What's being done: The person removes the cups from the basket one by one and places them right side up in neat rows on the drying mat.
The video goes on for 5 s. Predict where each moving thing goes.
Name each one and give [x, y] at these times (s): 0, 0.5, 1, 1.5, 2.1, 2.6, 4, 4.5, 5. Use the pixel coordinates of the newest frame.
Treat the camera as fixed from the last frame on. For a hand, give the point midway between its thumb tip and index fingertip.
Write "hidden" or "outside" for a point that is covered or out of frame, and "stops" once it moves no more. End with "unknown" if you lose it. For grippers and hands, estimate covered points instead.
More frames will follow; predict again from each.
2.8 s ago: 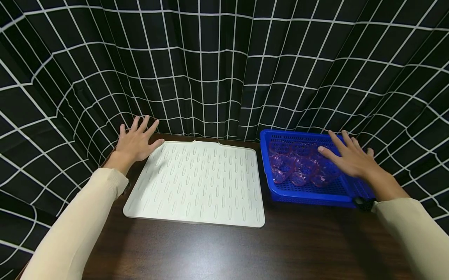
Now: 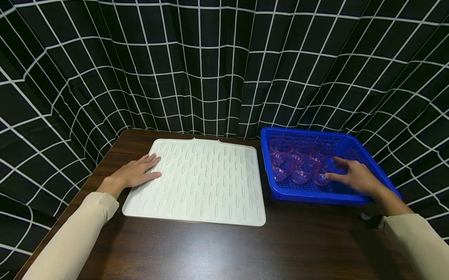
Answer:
clear pink plastic cup: [326, 171] [331, 168] [339, 155] [322, 148] [288, 148] [267, 157] [234, 192] stops
right hand: [334, 166] [338, 160] [345, 146] [331, 139] [294, 141] [273, 151] [237, 185] [245, 173] [292, 132]

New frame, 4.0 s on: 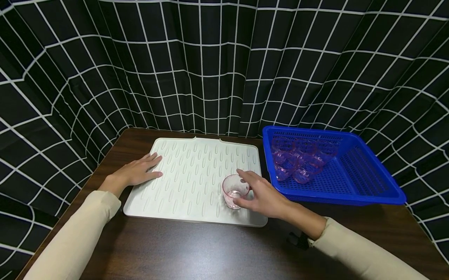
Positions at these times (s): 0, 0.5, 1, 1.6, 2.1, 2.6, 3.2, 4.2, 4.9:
clear pink plastic cup: [323, 153] [323, 153] [323, 153] [323, 153] [323, 153] [323, 152] [327, 148] [296, 126] [246, 139]
right hand: [238, 185] [247, 173] [294, 131] [328, 128] [335, 139] [332, 144] [336, 141] [302, 117] [249, 135]

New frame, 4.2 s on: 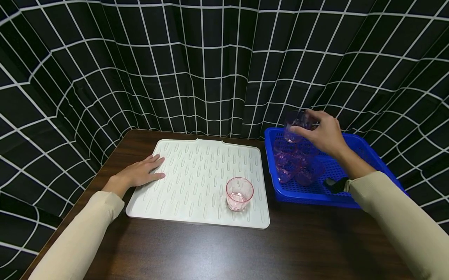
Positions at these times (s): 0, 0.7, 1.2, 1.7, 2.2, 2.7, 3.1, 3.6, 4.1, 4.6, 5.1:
clear pink plastic cup: [297, 128] [247, 141] [237, 146] [233, 153] [235, 160] [236, 160] stops
right hand: [304, 119] [251, 136] [240, 140] [237, 146] [239, 152] [240, 151] [245, 143] [278, 130] [306, 148] [318, 158] [319, 161]

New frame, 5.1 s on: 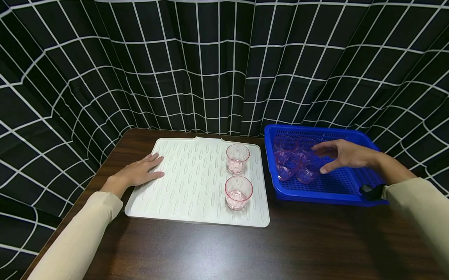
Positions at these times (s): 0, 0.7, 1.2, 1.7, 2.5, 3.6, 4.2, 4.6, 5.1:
clear pink plastic cup: [309, 169] [309, 169] [310, 168] [318, 161] [305, 138] [230, 151] [207, 175] [202, 188] [202, 191]
right hand: [320, 159] [316, 163] [315, 163] [319, 153] [311, 129] [234, 145] [208, 171] [204, 183] [204, 186]

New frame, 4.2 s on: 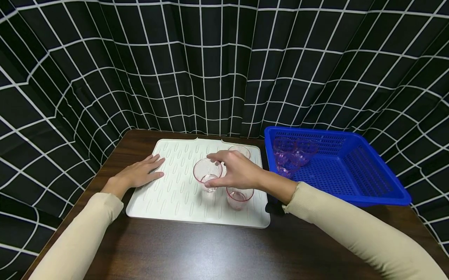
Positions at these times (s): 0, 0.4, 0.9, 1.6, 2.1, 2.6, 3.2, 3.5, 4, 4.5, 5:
clear pink plastic cup: [208, 175] [204, 188] stops
clear pink plastic cup: [304, 152] [304, 152] [304, 152] [304, 152] [304, 152] [304, 152] [304, 152] [304, 152] [306, 150] [306, 134] [287, 129]
right hand: [210, 171] [206, 183] [206, 186] [255, 132] [295, 126] [306, 140] [308, 145] [308, 145] [312, 141] [311, 125] [292, 121]

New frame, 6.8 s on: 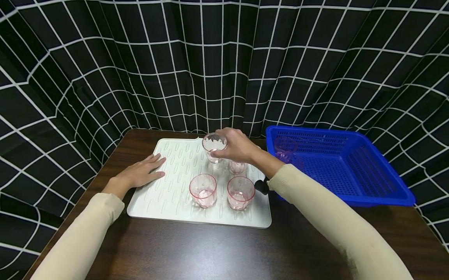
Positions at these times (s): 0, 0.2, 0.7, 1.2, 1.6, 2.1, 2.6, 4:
clear pink plastic cup: [215, 148] [211, 152] [208, 157] stops
right hand: [217, 142] [214, 146] [212, 149] [211, 151] [213, 140] [249, 127] [287, 134] [296, 161]

